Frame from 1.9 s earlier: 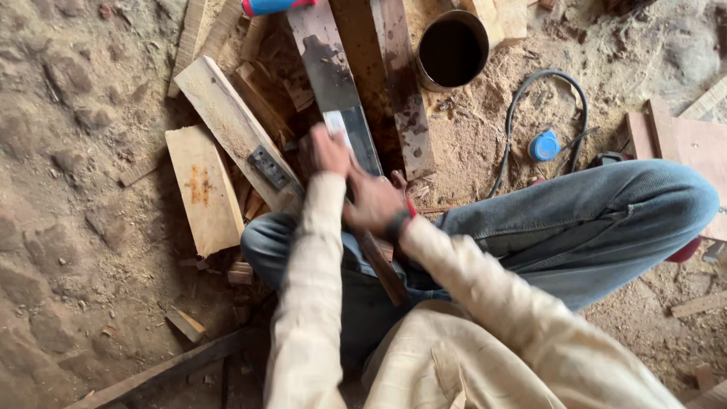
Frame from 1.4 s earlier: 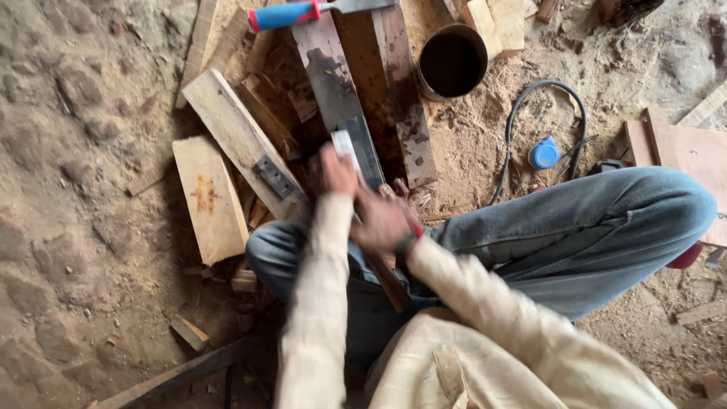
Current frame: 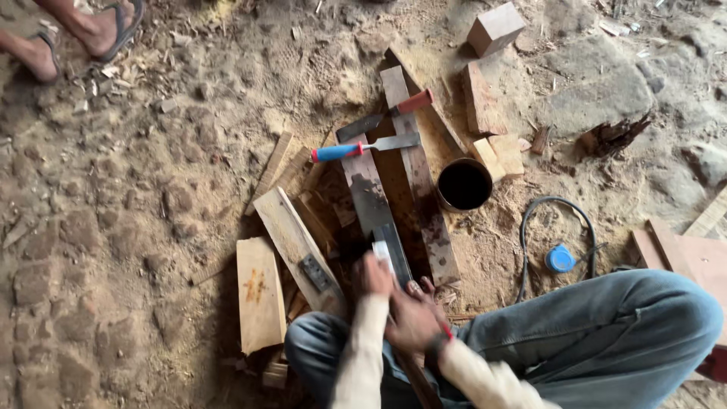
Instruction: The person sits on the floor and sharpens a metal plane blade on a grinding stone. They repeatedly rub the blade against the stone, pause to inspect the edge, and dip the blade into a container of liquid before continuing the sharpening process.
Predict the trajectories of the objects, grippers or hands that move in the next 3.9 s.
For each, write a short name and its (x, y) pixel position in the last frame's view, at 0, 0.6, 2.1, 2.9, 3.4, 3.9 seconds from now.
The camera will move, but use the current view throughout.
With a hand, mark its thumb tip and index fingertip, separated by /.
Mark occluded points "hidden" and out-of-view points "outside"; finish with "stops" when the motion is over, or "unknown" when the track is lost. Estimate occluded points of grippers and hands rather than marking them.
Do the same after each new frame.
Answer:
slotted metal plane blade: (382, 253) (376, 244) (376, 225) (383, 249) (383, 252) (382, 244)
left hand: (384, 258)/(377, 258) (377, 245)/(371, 248) (380, 233)/(372, 235) (384, 251)/(378, 250) (385, 249)/(379, 250) (386, 241)/(379, 246)
right hand: (370, 320)/(378, 286) (368, 296)/(377, 252) (366, 289)/(378, 268) (364, 293)/(379, 246) (367, 291)/(381, 247) (369, 296)/(381, 253)

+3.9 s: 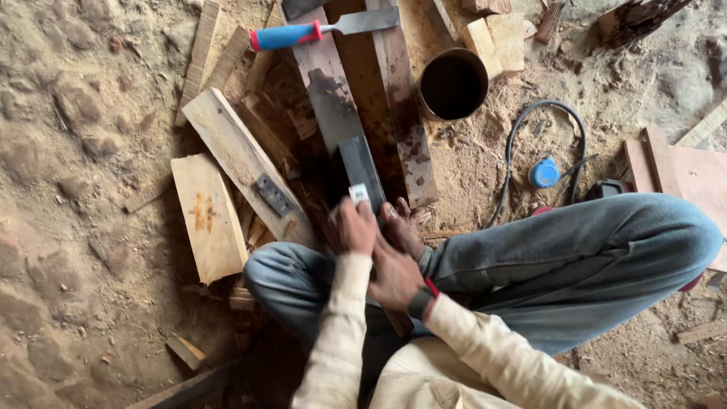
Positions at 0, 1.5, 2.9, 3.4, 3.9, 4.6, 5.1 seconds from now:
slotted metal plane blade: (359, 197) (351, 155) (352, 158) (348, 141) (334, 137) (356, 209) (356, 205)
left hand: (364, 190)/(356, 195) (356, 171)/(346, 168) (357, 175)/(347, 173) (355, 162)/(346, 166) (342, 155)/(332, 156) (361, 201)/(351, 207) (359, 200)/(351, 202)
right hand: (345, 264)/(358, 210) (339, 238)/(348, 208) (339, 245)/(352, 212) (336, 240)/(356, 201) (333, 244)/(349, 190) (345, 275)/(354, 212) (344, 270)/(356, 209)

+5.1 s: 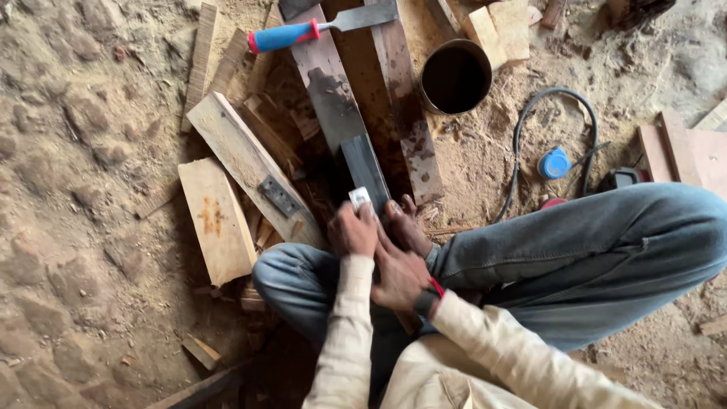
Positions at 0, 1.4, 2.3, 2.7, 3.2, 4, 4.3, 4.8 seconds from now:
slotted metal plane blade: (360, 200) (356, 193) (360, 200) (363, 199) (366, 202) (354, 162) (343, 144) (345, 142)
left hand: (363, 195)/(355, 198) (365, 196)/(359, 199) (366, 191)/(358, 193) (371, 188)/(363, 191) (370, 192)/(361, 193) (363, 174)/(351, 176) (355, 157)/(344, 162) (359, 163)/(347, 165)
right hand: (347, 265)/(359, 205) (339, 262)/(355, 211) (342, 259)/(348, 211) (352, 271)/(363, 209) (355, 253)/(352, 201) (352, 249)/(364, 198) (338, 249)/(355, 198) (345, 249)/(363, 189)

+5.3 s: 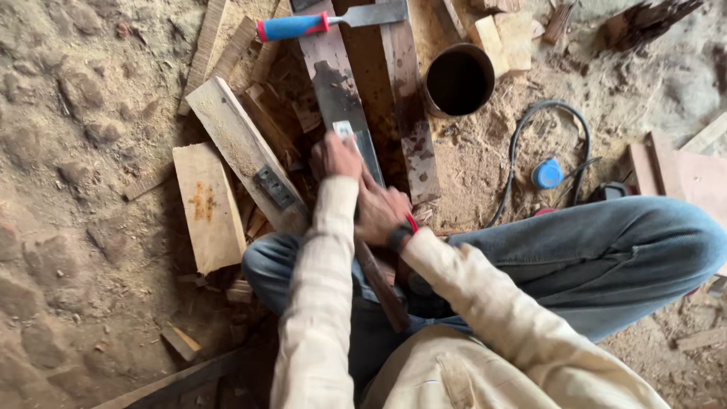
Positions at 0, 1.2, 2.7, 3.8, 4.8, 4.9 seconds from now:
slotted metal plane blade: (344, 133) (353, 162) (344, 124) (361, 176) (361, 185) (355, 145)
left hand: (353, 154)/(341, 154) (359, 173)/(347, 172) (353, 138)/(341, 143) (365, 177)/(355, 175) (365, 175)/(355, 180) (360, 159)/(349, 166)
right hand: (346, 239)/(356, 183) (344, 255)/(352, 206) (344, 237)/(360, 188) (355, 257)/(362, 199) (353, 260)/(360, 203) (347, 236)/(349, 187)

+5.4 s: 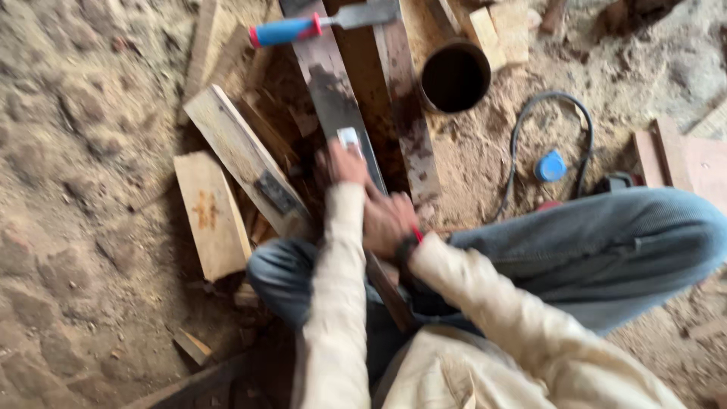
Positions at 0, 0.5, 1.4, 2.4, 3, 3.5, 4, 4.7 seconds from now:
slotted metal plane blade: (349, 140) (350, 142) (359, 193) (353, 147) (360, 179) (361, 192) (354, 167) (363, 198)
left hand: (357, 157)/(346, 164) (364, 164)/(354, 172) (362, 174)/(354, 179) (362, 163)/(352, 170) (363, 177)/(352, 178) (365, 185)/(357, 191) (361, 175)/(352, 181) (367, 176)/(358, 182)
right hand: (350, 249)/(360, 212) (356, 247)/(362, 205) (343, 265)/(352, 205) (355, 259)/(362, 217) (352, 260)/(359, 199) (351, 274)/(358, 207) (349, 262)/(355, 211) (351, 269)/(361, 206)

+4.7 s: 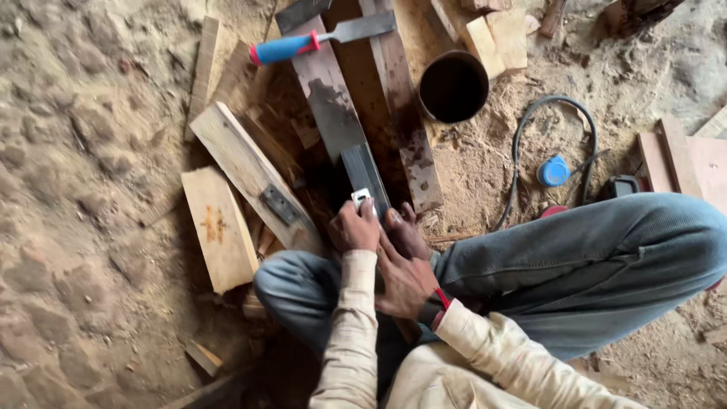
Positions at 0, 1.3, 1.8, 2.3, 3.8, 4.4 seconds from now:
slotted metal plane blade: (362, 201) (363, 201) (359, 179) (350, 149) (351, 170) (357, 198)
left hand: (367, 179)/(358, 185) (363, 164)/(350, 166) (366, 165)/(358, 170) (364, 162)/(355, 163) (359, 170)/(351, 174) (365, 176)/(354, 180)
right hand: (351, 272)/(359, 209) (351, 273)/(344, 222) (349, 261)/(351, 220) (346, 251)/(357, 208) (352, 258)/(354, 205) (359, 269)/(348, 229)

